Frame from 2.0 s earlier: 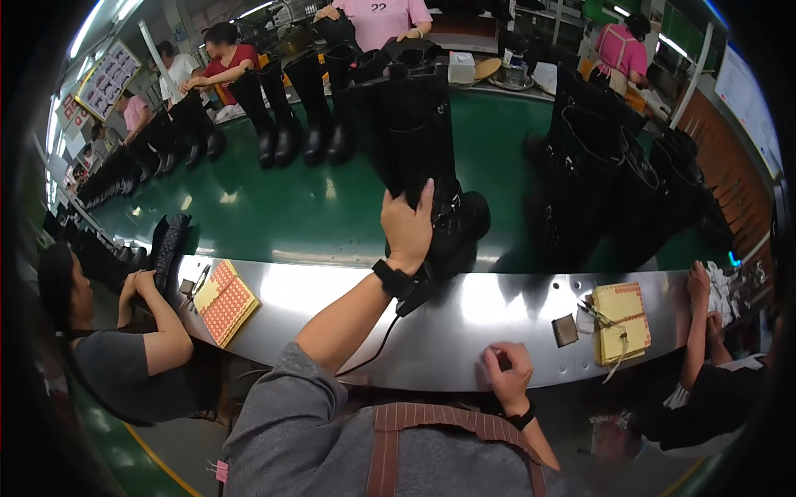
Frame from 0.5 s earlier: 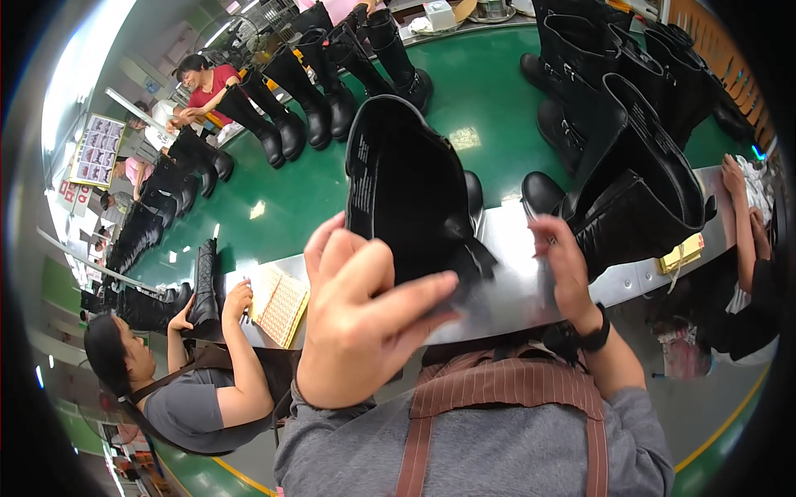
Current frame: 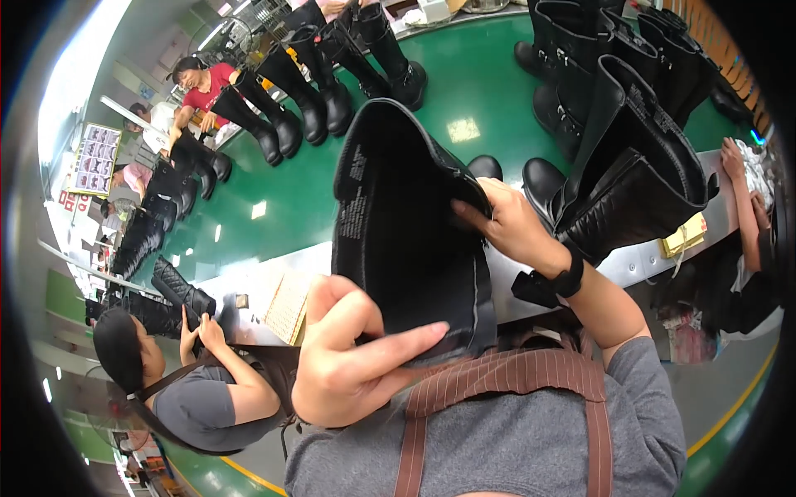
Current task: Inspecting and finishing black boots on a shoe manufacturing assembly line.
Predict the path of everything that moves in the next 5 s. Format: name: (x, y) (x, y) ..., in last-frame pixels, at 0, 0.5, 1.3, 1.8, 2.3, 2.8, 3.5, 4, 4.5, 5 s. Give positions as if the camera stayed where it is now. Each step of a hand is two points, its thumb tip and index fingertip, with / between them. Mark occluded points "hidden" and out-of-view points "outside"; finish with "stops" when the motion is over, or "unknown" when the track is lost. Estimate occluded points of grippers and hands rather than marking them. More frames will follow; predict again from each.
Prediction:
black quilted tall boot: (410, 236) (448, 195) (466, 269) (460, 270) (458, 271) (464, 276) (473, 279) (429, 284) (417, 274) (421, 279)
left hand: (424, 368)/(441, 326) (462, 326)/(454, 272) (484, 185)/(489, 159) (464, 176)/(456, 164) (457, 181)/(452, 170) (448, 206)/(469, 178) (418, 218)/(443, 190) (424, 206)/(427, 187) (410, 196)/(403, 194) (412, 202)/(400, 200)
right hand: (456, 205)/(455, 186) (498, 152)/(497, 141) (521, 193)/(500, 190) (500, 206)/(496, 188) (488, 208)/(492, 187) (491, 204)/(499, 182) (661, 192)/(670, 185) (721, 229)/(722, 223) (482, 221)/(493, 213) (475, 227)/(493, 215)

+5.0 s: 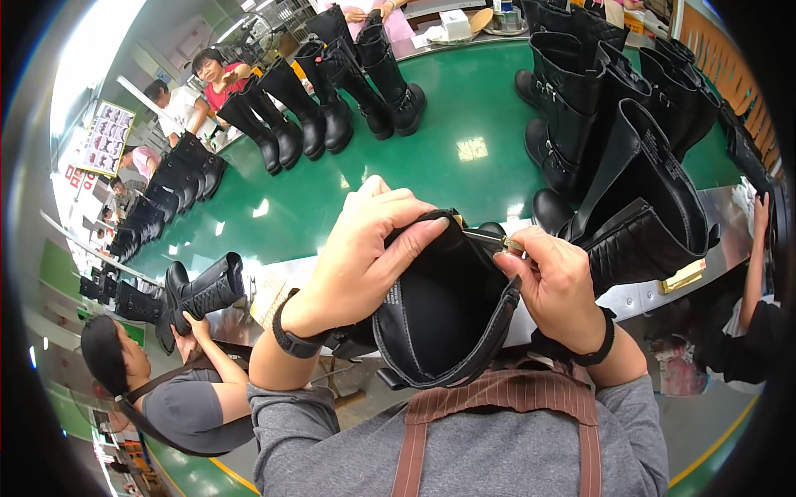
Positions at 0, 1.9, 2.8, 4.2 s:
black quilted tall boot: (442, 304) (455, 312) (457, 309) (467, 287)
small metal thread snips: (495, 241) (513, 253) (505, 252) (535, 238)
left hand: (441, 231)/(429, 227) (468, 240)/(470, 229) (468, 251)/(470, 237) (365, 122)/(388, 143)
right hand: (495, 259)/(514, 249) (513, 270)/(521, 271) (497, 268)/(508, 263) (528, 257)/(552, 242)

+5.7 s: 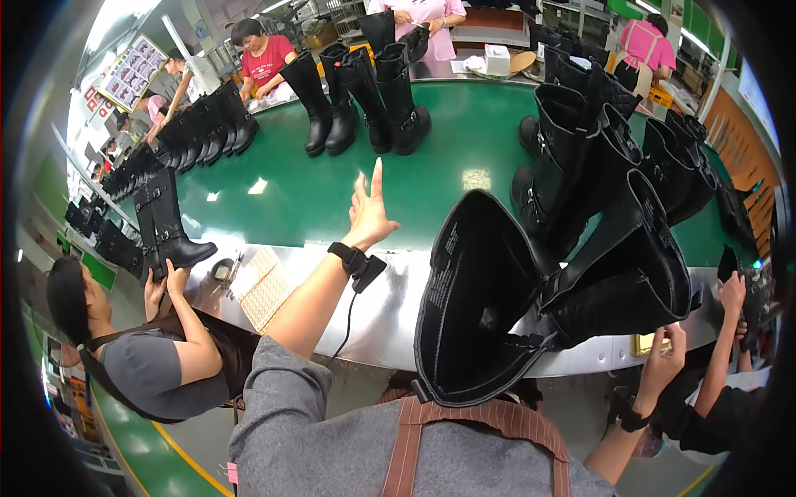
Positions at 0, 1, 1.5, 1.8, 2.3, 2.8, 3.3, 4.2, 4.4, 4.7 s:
black quilted tall boot: (479, 298) (469, 303) (429, 297) (427, 272) (420, 277) (427, 266) (402, 257) (435, 266) (416, 238) (409, 245)
left hand: (387, 193)/(375, 189) (434, 417)/(467, 398) (337, 388)/(360, 379) (341, 354)/(353, 341) (340, 347)/(348, 332) (383, 300)/(339, 271) (448, 344)/(443, 325) (458, 336)/(447, 316) (446, 318)/(416, 292) (435, 344)/(417, 343)
right hand: (661, 332)/(666, 327) (523, 323)/(555, 276) (500, 235)/(482, 251) (498, 236)/(483, 257) (497, 240)/(481, 257) (481, 277)/(486, 259) (458, 329)/(465, 339) (469, 304)/(458, 346) (515, 354)/(525, 363) (565, 332)/(588, 317)

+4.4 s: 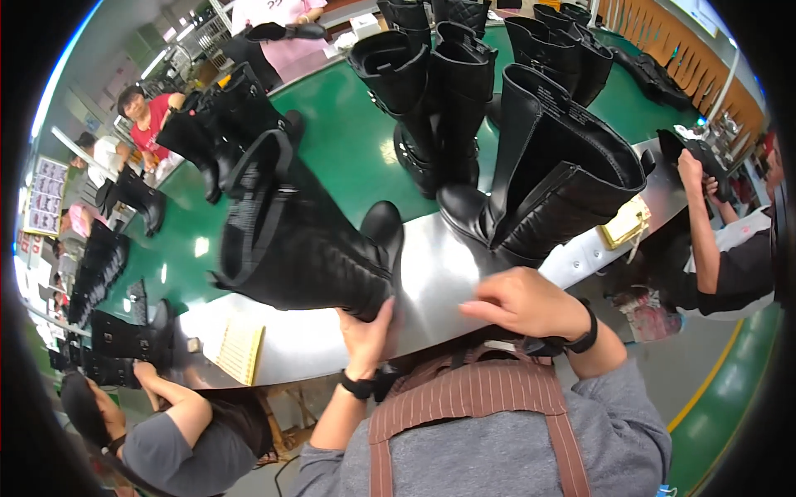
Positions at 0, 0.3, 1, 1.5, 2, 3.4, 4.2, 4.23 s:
black quilted tall boot: (311, 236) (305, 246) (305, 246) (305, 246) (305, 246) (305, 246) (333, 282) (334, 284)
black quilted tall boot: (553, 174) (553, 174) (557, 200) (567, 174) (566, 184) (548, 196) (544, 225) (545, 225)
left hand: (390, 297)/(351, 285) (388, 329)/(372, 334) (498, 276)/(497, 291) (555, 210)/(561, 257) (525, 207)/(514, 143) (329, 345)/(318, 352) (383, 302)/(397, 279) (383, 307)/(397, 282)
right hand: (465, 308)/(484, 310) (518, 260)/(536, 235) (518, 288)/(518, 262) (510, 280)/(514, 240) (510, 284)/(515, 244) (538, 297)/(530, 254) (516, 277)/(483, 264) (518, 276)/(484, 264)

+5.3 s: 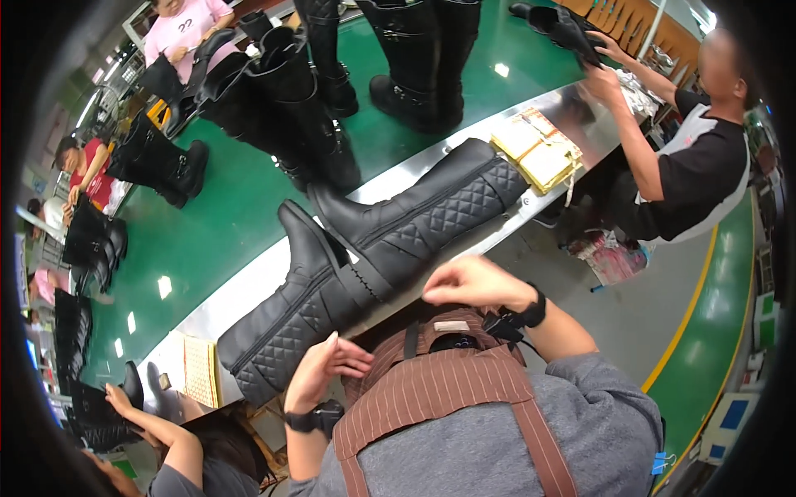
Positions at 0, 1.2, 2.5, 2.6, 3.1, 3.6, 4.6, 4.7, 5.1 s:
black quilted tall boot: (417, 217) (399, 155) (434, 217) (435, 219) (440, 224) (440, 223) (448, 217) stops
gray-brown rubber cleaning block: hidden (478, 184) (389, 211) (374, 193) (397, 215) (412, 222) (549, 103) (548, 126) (534, 142)
left hand: (329, 329)/(360, 348) (395, 252)/(354, 204) (415, 283)/(409, 259) (415, 283)/(409, 259) (417, 283)/(409, 260) (416, 285)/(405, 262) (413, 286)/(402, 261) (411, 286)/(401, 262) (327, 338)/(346, 336)
right hand: (431, 277)/(432, 276) (483, 195)/(492, 179) (373, 219)/(380, 199) (366, 204)/(376, 184) (384, 221)/(401, 204) (400, 232)/(417, 218) (544, 106)/(551, 101) (548, 125)/(551, 118) (532, 193)/(530, 213)

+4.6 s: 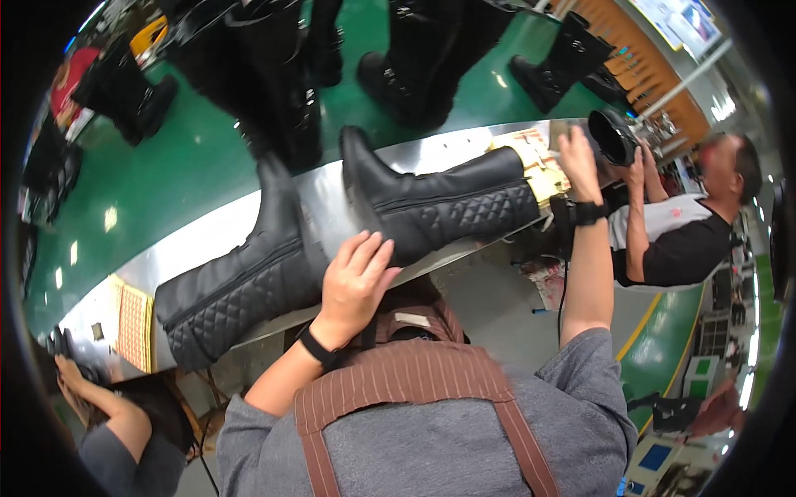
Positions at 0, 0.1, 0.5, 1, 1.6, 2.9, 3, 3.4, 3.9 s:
black quilted tall boot: (243, 283) (243, 283) (243, 283) (236, 285) (264, 182) (230, 220) (278, 105) (218, 131) (226, 145)
black quilted tall boot: (435, 209) (436, 205) (437, 203) (443, 199) (387, 152) (415, 175) (443, 84) (404, 79) (385, 89)
gray-brown rubber cleaning block: (561, 132) (548, 151) (535, 162) stops
left hand: (392, 271)/(391, 243) (392, 271)/(391, 244) (292, 310)/(311, 312) (249, 291)/(276, 293) (287, 305)/(281, 283) (268, 262)/(308, 235) (268, 255)/(308, 226) (234, 289)/(267, 238) (235, 285)/(249, 244)
right hand: (557, 133)/(563, 131) (550, 150)/(553, 145) (526, 209)/(516, 227) (448, 217)/(438, 225) (426, 243)/(418, 232) (422, 204)/(381, 204) (431, 207)/(384, 208) (470, 224)/(414, 203) (451, 221)/(406, 199)

